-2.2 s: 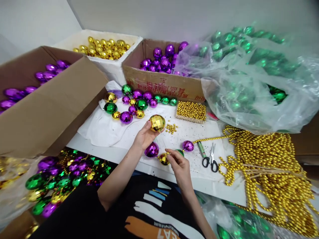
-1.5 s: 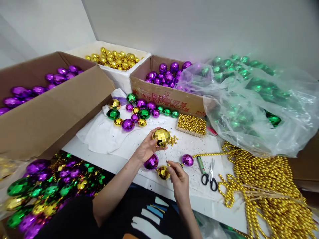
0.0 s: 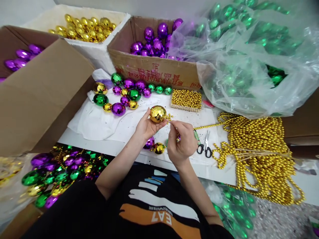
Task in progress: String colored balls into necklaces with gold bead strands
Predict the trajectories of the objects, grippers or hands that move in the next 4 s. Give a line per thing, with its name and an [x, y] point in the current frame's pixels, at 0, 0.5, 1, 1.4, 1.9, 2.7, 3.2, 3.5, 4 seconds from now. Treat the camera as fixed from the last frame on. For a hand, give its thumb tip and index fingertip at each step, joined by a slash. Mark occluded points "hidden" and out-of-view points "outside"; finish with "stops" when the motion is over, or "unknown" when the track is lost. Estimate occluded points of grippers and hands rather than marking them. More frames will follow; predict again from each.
large gold faceted ball: [158, 114] [157, 114] [158, 115] [156, 115] [156, 115] [160, 111] [167, 131] [164, 123] [145, 127]
long threading needle: [168, 120] [162, 118] [162, 117] [163, 117] [164, 117] [141, 87] [168, 108] [191, 95] [189, 110]
left hand: [149, 108]/[162, 111] [148, 109]/[161, 110] [148, 110]/[160, 111] [148, 110]/[160, 111] [148, 110]/[161, 111] [149, 93]/[147, 95] [164, 116]/[167, 93] [158, 134]/[160, 123] [138, 135]/[137, 130]
right hand: [172, 127]/[168, 121] [165, 123]/[159, 119] [164, 121]/[160, 117] [166, 123]/[162, 117] [165, 123]/[161, 118] [168, 121]/[168, 116] [172, 108]/[167, 110] [202, 91]/[192, 94] [195, 107]/[191, 108]

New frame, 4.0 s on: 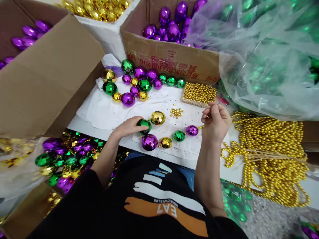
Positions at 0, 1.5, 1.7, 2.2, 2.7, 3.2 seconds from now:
long threading needle: [208, 104] [179, 124] [178, 124] [176, 124] [180, 124] [181, 115]
tiny gold bead: hidden [173, 102] [172, 102] [169, 102] [178, 113] hidden
left hand: [147, 127]/[145, 122] [172, 103]/[173, 102] [172, 104]/[172, 102] [169, 105]/[168, 101] [178, 112]/[177, 110] [179, 108]/[180, 108]
right hand: [215, 102]/[209, 103] [184, 138]/[180, 135] [183, 138]/[178, 136] [182, 139]/[177, 136] [183, 132]/[179, 132] [179, 122]/[179, 123]

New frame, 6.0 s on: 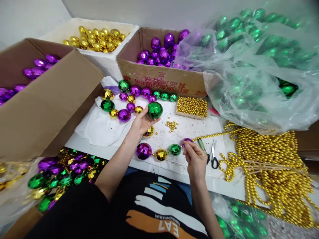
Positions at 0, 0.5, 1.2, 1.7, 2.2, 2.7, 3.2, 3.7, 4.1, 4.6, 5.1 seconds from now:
large green faceted ball: [155, 110] [155, 112] [163, 119] [166, 124] [167, 130] [167, 140] stops
long threading needle: [178, 135] [179, 136] [173, 137] [172, 137] [165, 117] [185, 123] [187, 132] [172, 136] [171, 135] [171, 135] [171, 132]
left hand: [148, 105]/[151, 106] [149, 108]/[151, 108] [160, 120]/[160, 114] [163, 126]/[162, 117] [165, 114]/[163, 115] [177, 112]/[177, 114] [170, 123]/[169, 122] [164, 118]/[165, 115] [164, 118]/[163, 116] [164, 119]/[164, 117] [169, 123]/[169, 120]
right hand: [185, 143]/[184, 142] [186, 143]/[184, 142] [177, 145]/[175, 144] [175, 144]/[173, 143] [173, 140]/[175, 134] [182, 135]/[177, 135] [185, 143]/[180, 140] [180, 150]/[176, 146] [178, 151]/[175, 146] [179, 151]/[175, 147] [179, 147]/[176, 146]

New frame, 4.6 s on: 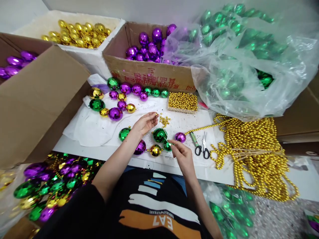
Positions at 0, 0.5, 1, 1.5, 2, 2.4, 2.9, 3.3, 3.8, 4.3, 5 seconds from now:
large purple faceted ball: [116, 114] [116, 114] [116, 114] [116, 113] [127, 111] [149, 121] [141, 114] [141, 114] [145, 117] [149, 122] [154, 126]
long threading needle: [163, 130] [162, 127] [169, 131] [159, 128] [152, 128] [157, 123] [155, 134] [154, 133] [157, 136] [159, 136] [155, 116]
tiny gold bead: [158, 115] [159, 118] [174, 142] [166, 142] [160, 143] [164, 138] [163, 146] [163, 146] [162, 146] [162, 142] [161, 137]
left hand: [155, 115]/[155, 113] [160, 119]/[160, 116] [139, 93]/[139, 92] [121, 115]/[114, 107] [120, 108]/[126, 106] [142, 114]/[151, 116] [134, 108]/[143, 110] [133, 108]/[141, 109] [140, 114]/[147, 111] [145, 121]/[149, 116] [153, 125]/[155, 119]
right hand: [171, 145]/[167, 141] [171, 141]/[169, 141] [174, 144]/[174, 145] [168, 145]/[168, 145] [161, 145]/[160, 145] [165, 141]/[164, 142] [164, 149]/[164, 151] [164, 150]/[163, 151] [163, 148]/[162, 149] [163, 145]/[161, 146] [161, 138]/[164, 139]

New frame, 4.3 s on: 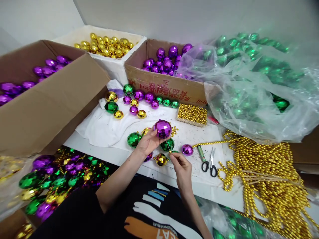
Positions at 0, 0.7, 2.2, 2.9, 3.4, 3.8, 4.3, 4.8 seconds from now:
large purple faceted ball: [163, 130] [168, 135] [170, 145] [161, 136] [156, 138] stops
long threading needle: [167, 145] [166, 124] [236, 142] [203, 137] [190, 135] [177, 144] [176, 143] [179, 145]
tiny gold bead: hidden hidden hidden hidden hidden [169, 123] [168, 125] [182, 153]
left hand: [157, 129]/[160, 124] [164, 134]/[167, 128] [168, 152]/[169, 140] [161, 143]/[164, 132] [169, 129]/[172, 131] [167, 122]/[168, 121] [166, 124]/[166, 122] [159, 120]/[160, 116]
right hand: [171, 155]/[169, 155] [170, 148]/[172, 149] [226, 144]/[218, 144] [238, 148]/[229, 146] [191, 150]/[188, 146] [184, 155]/[180, 153] [182, 157]/[179, 154] [182, 154]/[181, 154]

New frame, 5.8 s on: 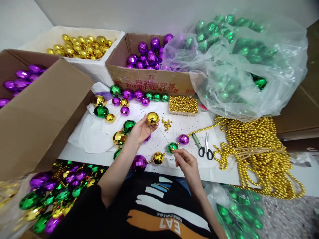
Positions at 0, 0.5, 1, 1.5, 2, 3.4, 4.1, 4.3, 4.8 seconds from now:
small gold faceted ball: [153, 119] [157, 123] [157, 125] [166, 131] [167, 134] [167, 141] stops
long threading needle: [166, 139] [166, 138] [165, 138] [169, 138] [166, 112] [175, 131] [172, 134] [171, 134] [183, 131]
tiny gold bead: [173, 151] [171, 147] [169, 145] [170, 140] hidden hidden hidden hidden hidden
tiny gold bead: hidden hidden hidden hidden hidden [167, 117] [162, 121] [165, 123] [182, 143]
left hand: [146, 114]/[155, 116] [151, 120]/[154, 119] [153, 123]/[155, 121] [162, 127]/[165, 126] [168, 116]/[171, 118] [166, 122]/[167, 118] [161, 120]/[161, 119] [166, 123]/[165, 121] [142, 112]/[143, 109]
right hand: [175, 152]/[173, 153] [172, 149]/[171, 149] [170, 148]/[168, 148] [171, 143]/[171, 143] [172, 134]/[171, 128] [184, 142]/[180, 141] [182, 146]/[178, 146] [180, 145]/[177, 146] [181, 145]/[181, 144]

